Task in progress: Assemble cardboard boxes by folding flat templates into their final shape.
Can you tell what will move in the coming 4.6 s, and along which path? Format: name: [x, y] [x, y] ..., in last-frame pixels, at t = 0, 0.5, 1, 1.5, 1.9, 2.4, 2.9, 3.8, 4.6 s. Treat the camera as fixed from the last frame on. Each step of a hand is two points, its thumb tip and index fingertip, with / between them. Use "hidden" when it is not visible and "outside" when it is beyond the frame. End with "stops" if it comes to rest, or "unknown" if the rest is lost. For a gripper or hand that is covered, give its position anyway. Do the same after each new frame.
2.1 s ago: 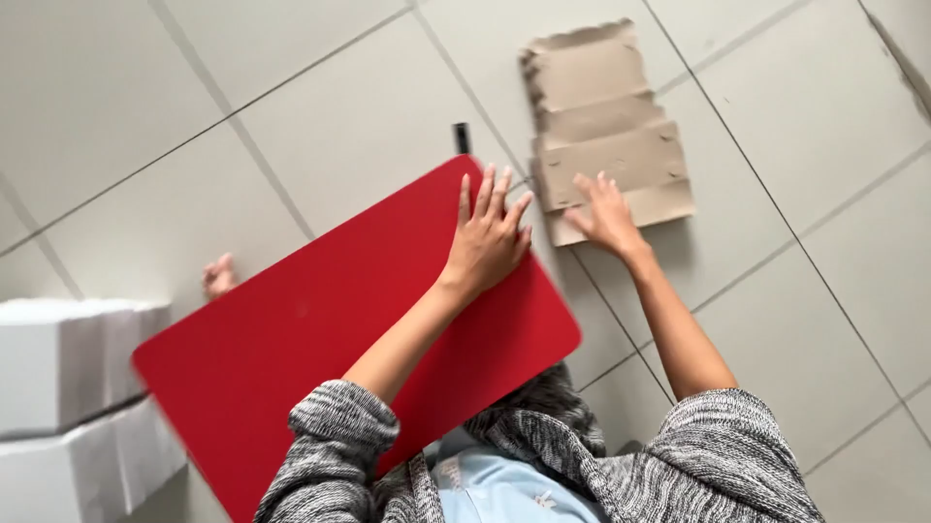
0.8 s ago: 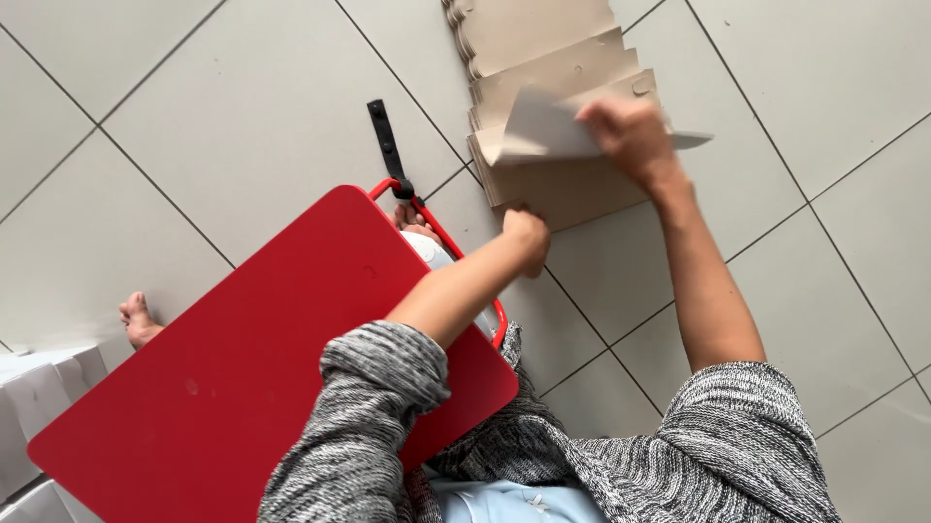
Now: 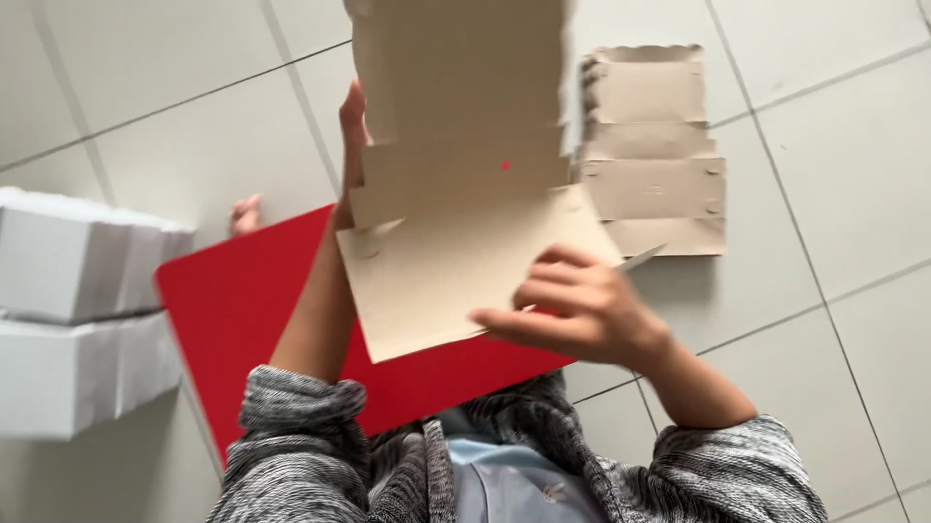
white and brown cardboard box template: [465, 182] [365, 276] [368, 276] [368, 318] [372, 280] [363, 279] [365, 289] [373, 288] [208, 288]
left hand: [356, 85]/[460, 86] [354, 353]/[326, 294] [406, 392]/[392, 334] [340, 446]/[361, 413] [300, 319]/[270, 292] [309, 291]/[261, 257] [329, 278]/[324, 226] [316, 240]/[317, 229] [295, 344]/[290, 297]
right hand: [487, 317]/[473, 311] [361, 363]/[374, 353] [428, 327]/[444, 296] [469, 396]/[455, 379] [444, 270]/[454, 234] [420, 269]/[405, 209] [352, 261]/[330, 229] [403, 242]/[387, 184] [301, 305]/[302, 305]

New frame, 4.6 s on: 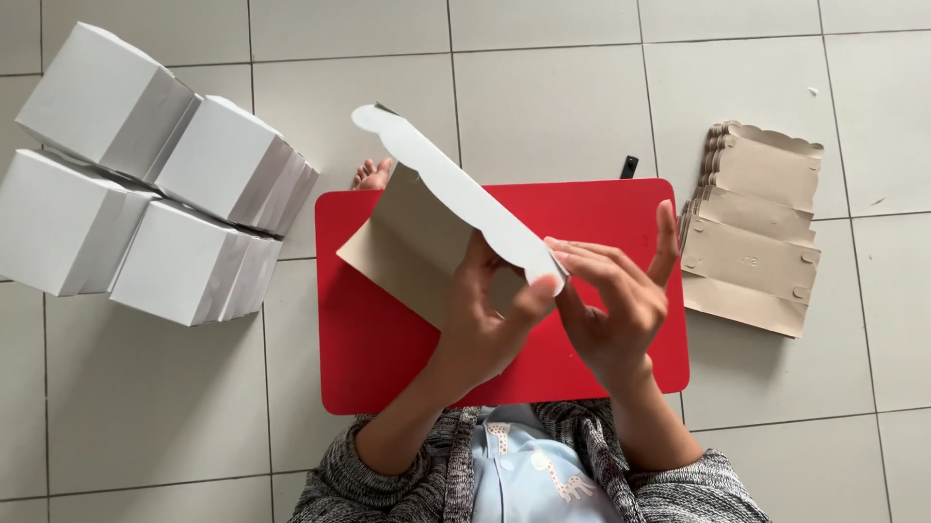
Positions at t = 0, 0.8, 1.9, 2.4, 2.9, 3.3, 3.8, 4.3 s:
white and brown cardboard box template: [444, 225] [467, 223] [442, 216] [509, 264] [499, 309] [491, 298] stops
left hand: [557, 291]/[536, 252] [522, 281]/[535, 274] [534, 279]/[538, 260] [499, 365]/[506, 382] [418, 452]/[420, 272] [514, 380]/[507, 344] [533, 392]/[536, 334] [522, 402]/[539, 358]
right hand: [550, 261]/[554, 261] [541, 273]/[545, 283] [520, 259]/[538, 262] [640, 214]/[629, 169] [580, 290]/[577, 277] [537, 344]/[541, 341] [545, 331]/[554, 341] [542, 358]/[537, 302]

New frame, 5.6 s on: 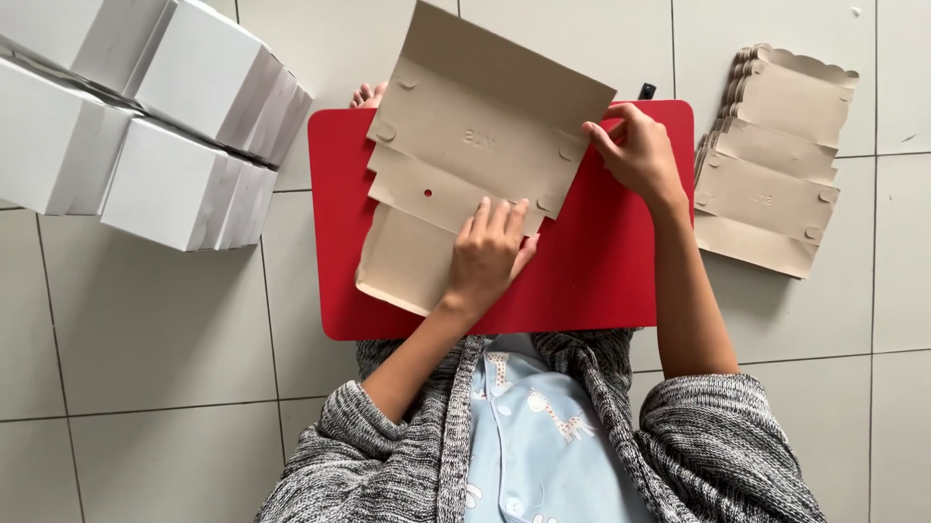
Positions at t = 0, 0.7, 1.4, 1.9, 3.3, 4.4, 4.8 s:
white and brown cardboard box template: [468, 167] [453, 172] [441, 177] [475, 167] [470, 160] [469, 161] [434, 191]
left hand: [536, 240]/[524, 206] [511, 240]/[504, 195] [502, 217]/[488, 222] [528, 204]/[528, 203] [530, 238]/[536, 199] [489, 238]/[495, 228] [504, 242]/[502, 242]
right hand: [582, 130]/[600, 120] [514, 194]/[532, 206] [558, 208]/[565, 214] [558, 211]/[564, 213] [540, 212]/[542, 197] [539, 230]/[541, 230] [527, 238]/[529, 242]

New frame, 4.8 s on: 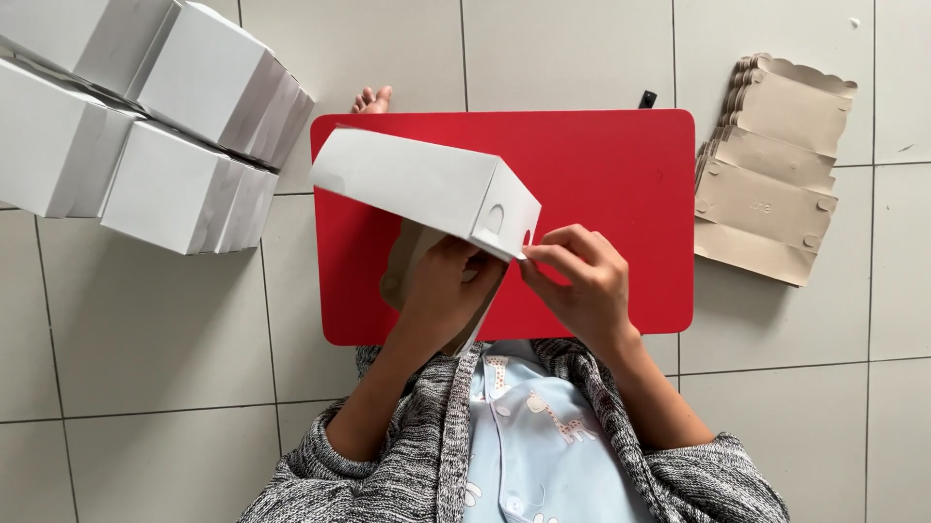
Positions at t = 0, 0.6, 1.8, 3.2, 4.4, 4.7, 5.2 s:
white and brown cardboard box template: [433, 203] [453, 185] [508, 200] [504, 218] [497, 213] [499, 209] [496, 222]
left hand: [503, 255]/[501, 255] [517, 270]/[508, 234] [536, 222]/[536, 192] [513, 210]/[528, 204] [516, 233]/[526, 224] [546, 260]/[540, 226] [541, 235]/[545, 225]
right hand: [526, 252]/[528, 256] [514, 264]/[546, 261] [578, 214]/[581, 172] [520, 223]/[546, 191] [529, 211]/[515, 197] [527, 217]/[532, 171] [524, 234]/[523, 192]

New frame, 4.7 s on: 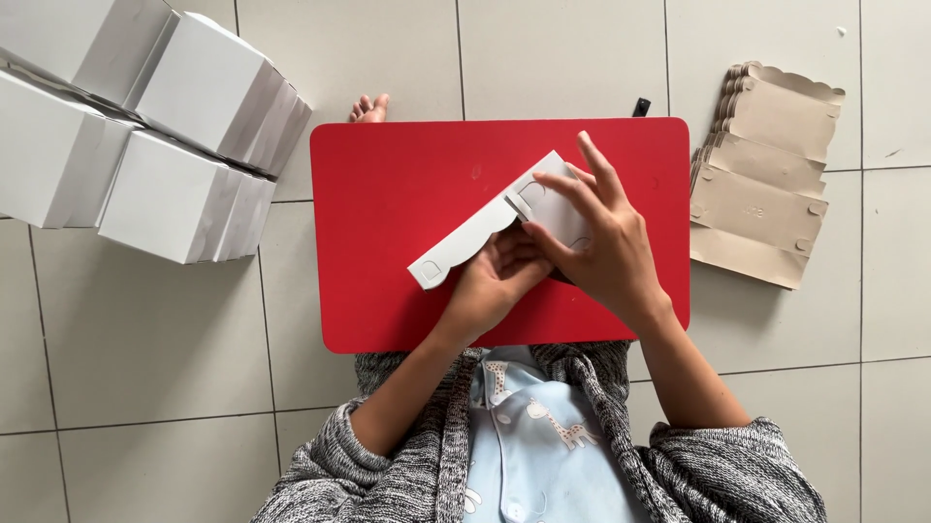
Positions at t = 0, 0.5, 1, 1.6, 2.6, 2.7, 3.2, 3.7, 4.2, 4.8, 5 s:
white and brown cardboard box template: [502, 215] [498, 229] [504, 197] [496, 200] [488, 164] [498, 174] [515, 222] [490, 197] [493, 186] [323, 140] [177, 173]
left hand: [548, 265]/[542, 232] [544, 241]/[547, 231] [551, 210]/[536, 202] [543, 226]/[536, 206] [522, 265]/[508, 195] [489, 290]/[505, 239] [468, 200]/[473, 153] [450, 192]/[434, 136] [492, 195]/[416, 116] [283, 216]/[172, 184] [125, 262]/[30, 256]
right hand: [531, 223]/[537, 178] [528, 240]/[528, 198] [570, 222]/[576, 221] [557, 227]/[564, 230] [551, 206]/[582, 169] [597, 171]/[617, 142] [539, 178]/[558, 144] [499, 266]/[479, 208] [499, 280]/[542, 128] [369, 137]/[366, 118] [216, 134]/[216, 119]

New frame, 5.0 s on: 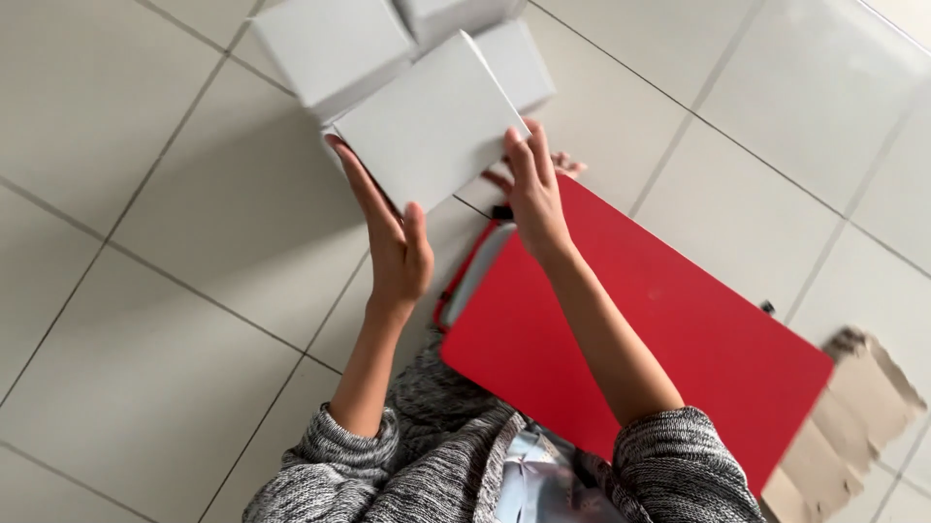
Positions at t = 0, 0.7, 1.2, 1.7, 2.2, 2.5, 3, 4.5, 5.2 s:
white and brown cardboard box template: [429, 128] [409, 129] [417, 148] stops
white and brown cardboard box template: [844, 433] [844, 433] [844, 433] [844, 433] [817, 432] [799, 408] [818, 413] [704, 287] [670, 286]
left hand: [414, 204]/[341, 146] [365, 161]/[319, 125] [423, 186]/[347, 155] [727, 397]/[791, 380] [726, 408]/[747, 410] [680, 416]/[710, 412] [759, 464]/[764, 458] [608, 359]/[636, 337] [599, 350]/[636, 320]
right hand: [512, 135]/[509, 119] [467, 133]/[457, 96] [536, 182]/[541, 151] [813, 441]/[840, 429] [720, 461]/[741, 434] [714, 454]/[731, 435] [738, 455]/[744, 449] [613, 351]/[623, 349] [647, 366]/[700, 355]

